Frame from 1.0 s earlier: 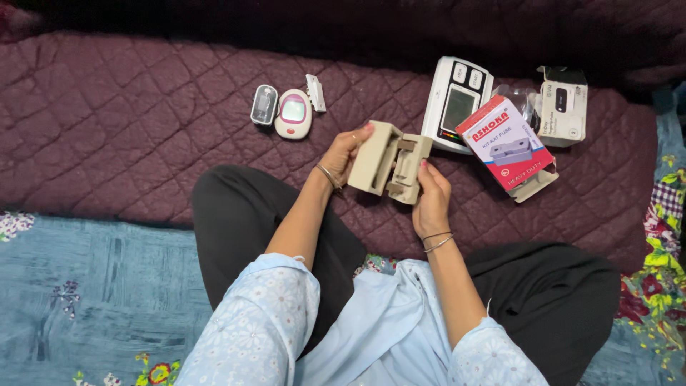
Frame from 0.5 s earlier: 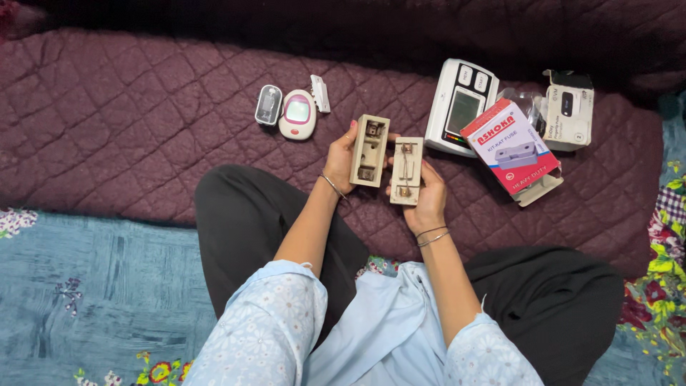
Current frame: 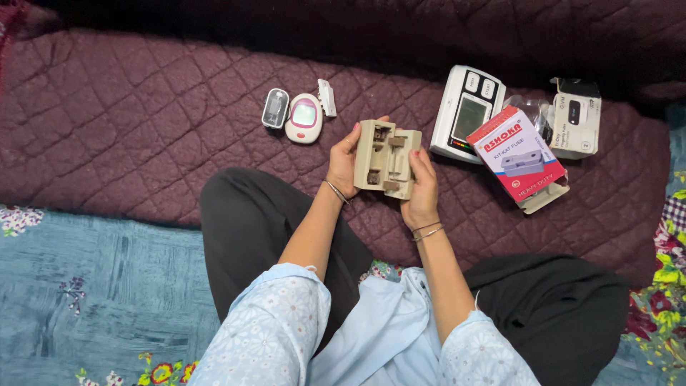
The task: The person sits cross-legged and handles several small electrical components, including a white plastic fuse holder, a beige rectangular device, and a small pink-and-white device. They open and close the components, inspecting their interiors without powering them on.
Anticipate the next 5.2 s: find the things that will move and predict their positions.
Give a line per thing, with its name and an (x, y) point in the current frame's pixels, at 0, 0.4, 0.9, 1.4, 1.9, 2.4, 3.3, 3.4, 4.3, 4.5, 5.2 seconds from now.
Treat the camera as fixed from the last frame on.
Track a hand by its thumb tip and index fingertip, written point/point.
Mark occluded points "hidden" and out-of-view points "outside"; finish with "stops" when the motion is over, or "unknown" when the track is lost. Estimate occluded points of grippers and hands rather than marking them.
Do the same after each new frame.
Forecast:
beige ceramic fuse base: (373, 155) (373, 157) (376, 160) (378, 159) (383, 161) (389, 162) stops
beige ceramic fuse carrier with metal prongs: (403, 164) (404, 159) (407, 161) (405, 166) (407, 168) (413, 169) stops
left hand: (358, 123)/(388, 120) (360, 124)/(388, 119) (372, 134)/(388, 122) (375, 131)/(391, 122) (381, 134)/(394, 126) (392, 141)/(393, 130) (396, 155)/(391, 126) (396, 153)/(390, 124) (397, 149)/(397, 127) (398, 153)/(394, 129) (386, 146)/(388, 133)
right hand: (416, 152)/(404, 136) (407, 146)/(420, 123) (412, 149)/(423, 127) (410, 157)/(423, 135) (412, 159)/(427, 136) (417, 161)/(429, 137) (422, 163)/(432, 141) (422, 163)/(433, 141) (425, 164)/(433, 144) (424, 163)/(432, 143) (425, 160)/(427, 152)

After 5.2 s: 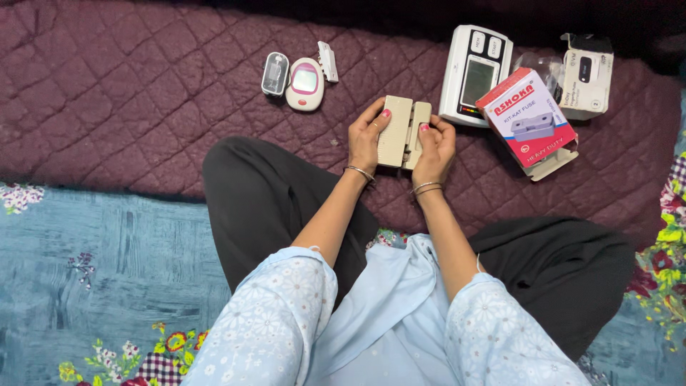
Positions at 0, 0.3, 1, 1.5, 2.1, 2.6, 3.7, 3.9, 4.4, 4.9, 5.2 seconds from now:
beige ceramic fuse base: (393, 132) (403, 134) (424, 140) (420, 141) (403, 143) (397, 145) (433, 165) (407, 147) (394, 138) stops
beige ceramic fuse carrier with metal prongs: (417, 136) (429, 137) (443, 142) (442, 140) (430, 144) (422, 146) (454, 178) (430, 157) (420, 143) stops
left hand: (386, 115)/(388, 101) (373, 114)/(391, 106) (433, 175)/(418, 97) (422, 140)/(416, 95) (398, 125)/(403, 101) (387, 111)/(402, 106) (447, 110)/(452, 135) (401, 90)/(425, 123) (375, 99)/(397, 113) (380, 113)/(393, 122) (375, 116)/(390, 122)
right hand: (427, 129)/(429, 120) (436, 129)/(432, 125) (442, 135)/(433, 125) (443, 133)/(432, 125) (435, 135)/(435, 122) (426, 138)/(433, 120) (471, 137)/(430, 126) (449, 124)/(415, 125) (425, 117)/(406, 120) stops

